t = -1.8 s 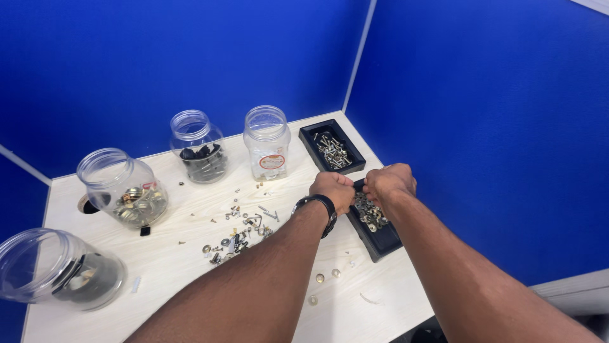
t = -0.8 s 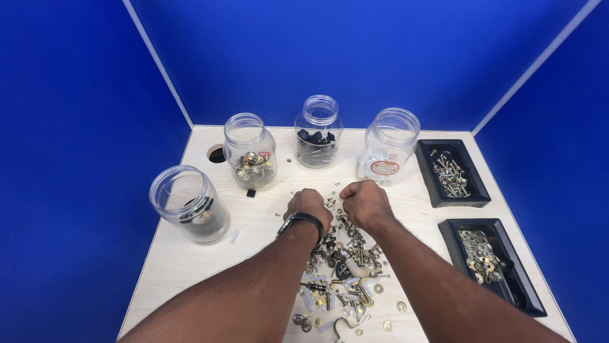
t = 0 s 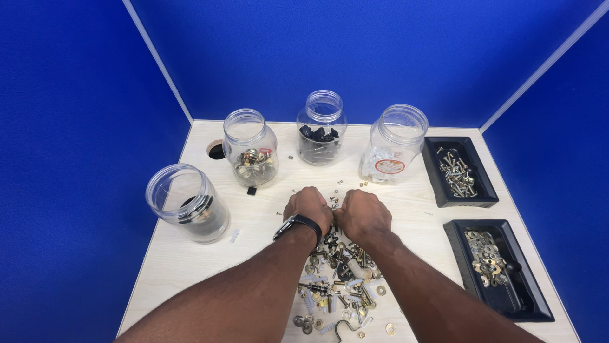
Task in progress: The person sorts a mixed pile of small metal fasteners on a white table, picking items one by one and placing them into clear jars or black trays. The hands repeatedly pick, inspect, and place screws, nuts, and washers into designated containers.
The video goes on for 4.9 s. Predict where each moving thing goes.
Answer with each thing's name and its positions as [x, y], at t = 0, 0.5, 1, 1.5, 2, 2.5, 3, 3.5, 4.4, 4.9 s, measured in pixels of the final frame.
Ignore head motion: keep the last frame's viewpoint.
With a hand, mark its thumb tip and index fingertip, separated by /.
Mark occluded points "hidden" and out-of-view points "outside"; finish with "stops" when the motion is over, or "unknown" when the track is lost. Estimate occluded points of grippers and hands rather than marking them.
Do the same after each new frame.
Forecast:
handful of small metal nuts and washers: hidden hidden hidden hidden [356, 199] [343, 226] [354, 221] [365, 216] hidden hidden
left hand: [327, 210]/[321, 207] [333, 206]/[330, 204] [341, 198]/[335, 199] [339, 191]/[335, 193] [351, 200]/[347, 198] [343, 247]/[319, 224] [330, 226]/[325, 220] [319, 229]/[307, 220] [303, 225]/[303, 220] [307, 235]/[306, 227]
right hand: [335, 216]/[346, 215] [344, 203]/[345, 203] [365, 193]/[370, 192] [354, 198]/[357, 199] [358, 185]/[352, 191] [344, 233]/[352, 232] [350, 229]/[361, 235] [370, 197]/[363, 208] [341, 222]/[345, 224] [335, 232]/[336, 227]

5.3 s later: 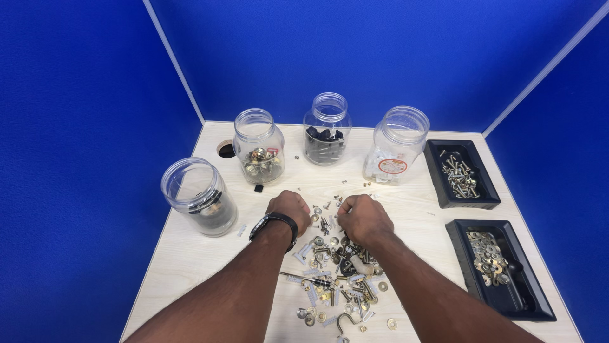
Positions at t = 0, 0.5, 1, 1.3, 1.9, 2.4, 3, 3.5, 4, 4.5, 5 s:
left hand: [308, 223]/[307, 217] [320, 216]/[315, 212] [329, 217]/[323, 209] [331, 247]/[306, 230] [312, 227]/[302, 220] [328, 250]/[328, 240] [332, 241]/[332, 238] [335, 225]/[334, 225] [366, 207]/[361, 203] [454, 211]/[437, 207] [524, 234]/[517, 233]
right hand: [340, 221]/[340, 221] [334, 214]/[335, 219] [332, 207]/[339, 222] [329, 222]/[345, 228] [333, 231]/[348, 235] [333, 252]/[343, 245] [336, 245]/[347, 242] [343, 218]/[346, 231] [374, 197]/[361, 199] [448, 199]/[441, 200] [528, 217]/[525, 221]

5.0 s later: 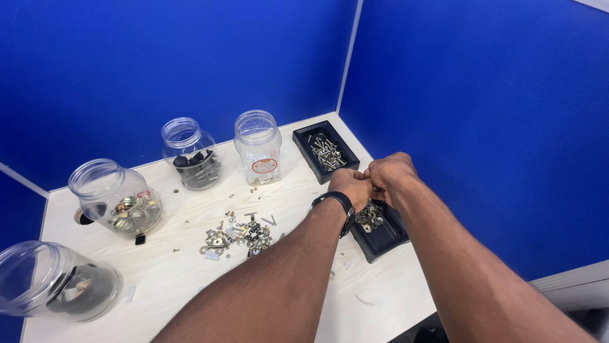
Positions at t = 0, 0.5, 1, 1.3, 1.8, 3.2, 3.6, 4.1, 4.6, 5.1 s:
left hand: [372, 184]/[369, 185] [359, 190]/[355, 183] [245, 224]/[213, 236] [238, 226]/[222, 236] [237, 216]/[238, 234] [226, 235]/[230, 232] [234, 234]/[233, 227] [231, 236]/[230, 232] [233, 226]/[230, 221] [234, 227]/[228, 226]
right hand: [366, 170]/[365, 174] [364, 178]/[359, 181] [297, 246]/[296, 250] [270, 246]/[264, 255] [249, 245]/[244, 245] [262, 220]/[248, 217] [245, 223]/[234, 223] [237, 238]/[232, 229] [241, 225]/[238, 220] [241, 223]/[233, 218]

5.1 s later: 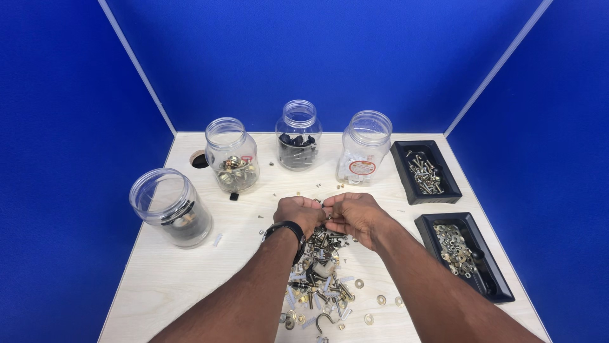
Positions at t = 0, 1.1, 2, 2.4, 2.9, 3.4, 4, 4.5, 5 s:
few small metal washers: [326, 218] [450, 223] hidden hidden hidden hidden hidden hidden hidden
few metal screws: hidden hidden hidden [372, 220] [364, 212] [365, 216] [415, 196] hidden hidden
left hand: [325, 214]/[318, 210] [438, 188]/[443, 211] [406, 199]/[405, 212] [353, 180]/[352, 204] [344, 176]/[355, 198] [342, 179]/[350, 197] [405, 154]/[407, 175] [453, 118]/[453, 139] [401, 167]/[401, 184]
right hand: [333, 213]/[326, 206] [455, 209]/[446, 211] [430, 211]/[421, 211] [378, 217]/[373, 213] [371, 215]/[370, 197] [368, 214]/[360, 211] [421, 193]/[416, 193] [473, 161]/[468, 152] [416, 191]/[408, 187]

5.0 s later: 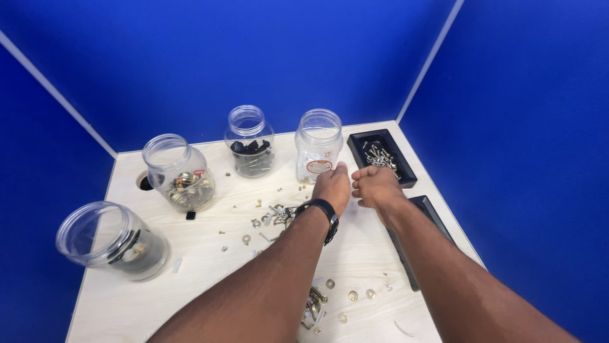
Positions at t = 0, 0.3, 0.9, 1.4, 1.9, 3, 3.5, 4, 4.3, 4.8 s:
left hand: [341, 162]/[346, 179] [261, 183]/[262, 196] [242, 181]/[264, 202] [242, 179]/[261, 196] [226, 176]/[247, 196] [237, 176]/[253, 196] [243, 174]/[261, 193] [243, 182]/[256, 208] [248, 181]/[263, 202] [247, 179]/[260, 196]
right hand: [359, 183]/[352, 181] [306, 212]/[296, 197] [275, 210]/[274, 206] [286, 212]/[280, 201] [292, 205]/[292, 204] [280, 215]/[273, 215] [277, 200]/[274, 210] [292, 213]/[287, 215] [288, 219]/[278, 208] [287, 217]/[276, 212]

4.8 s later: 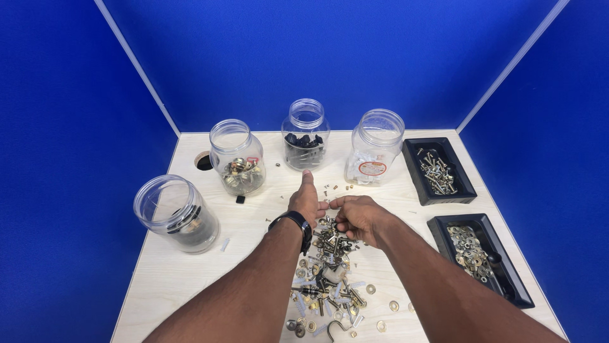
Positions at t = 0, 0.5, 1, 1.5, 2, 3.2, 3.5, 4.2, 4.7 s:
small bunch of metal screws: hidden [347, 215] [354, 219] [359, 216] [361, 232] hidden hidden hidden hidden
left hand: [306, 171]/[313, 190] [307, 165]/[316, 183] [320, 174]/[330, 192] [334, 177]/[338, 194] [350, 193]/[346, 213] [471, 130]/[465, 149] [457, 154]/[451, 172] [297, 192]/[298, 200] [260, 191]/[268, 207]
right hand: [341, 216]/[329, 208] [341, 202]/[334, 206] [347, 207]/[345, 213] [358, 208]/[353, 214] [357, 223]/[356, 228] [481, 161]/[481, 155] [461, 172]/[457, 169] [325, 206]/[316, 202] [308, 213]/[295, 209]

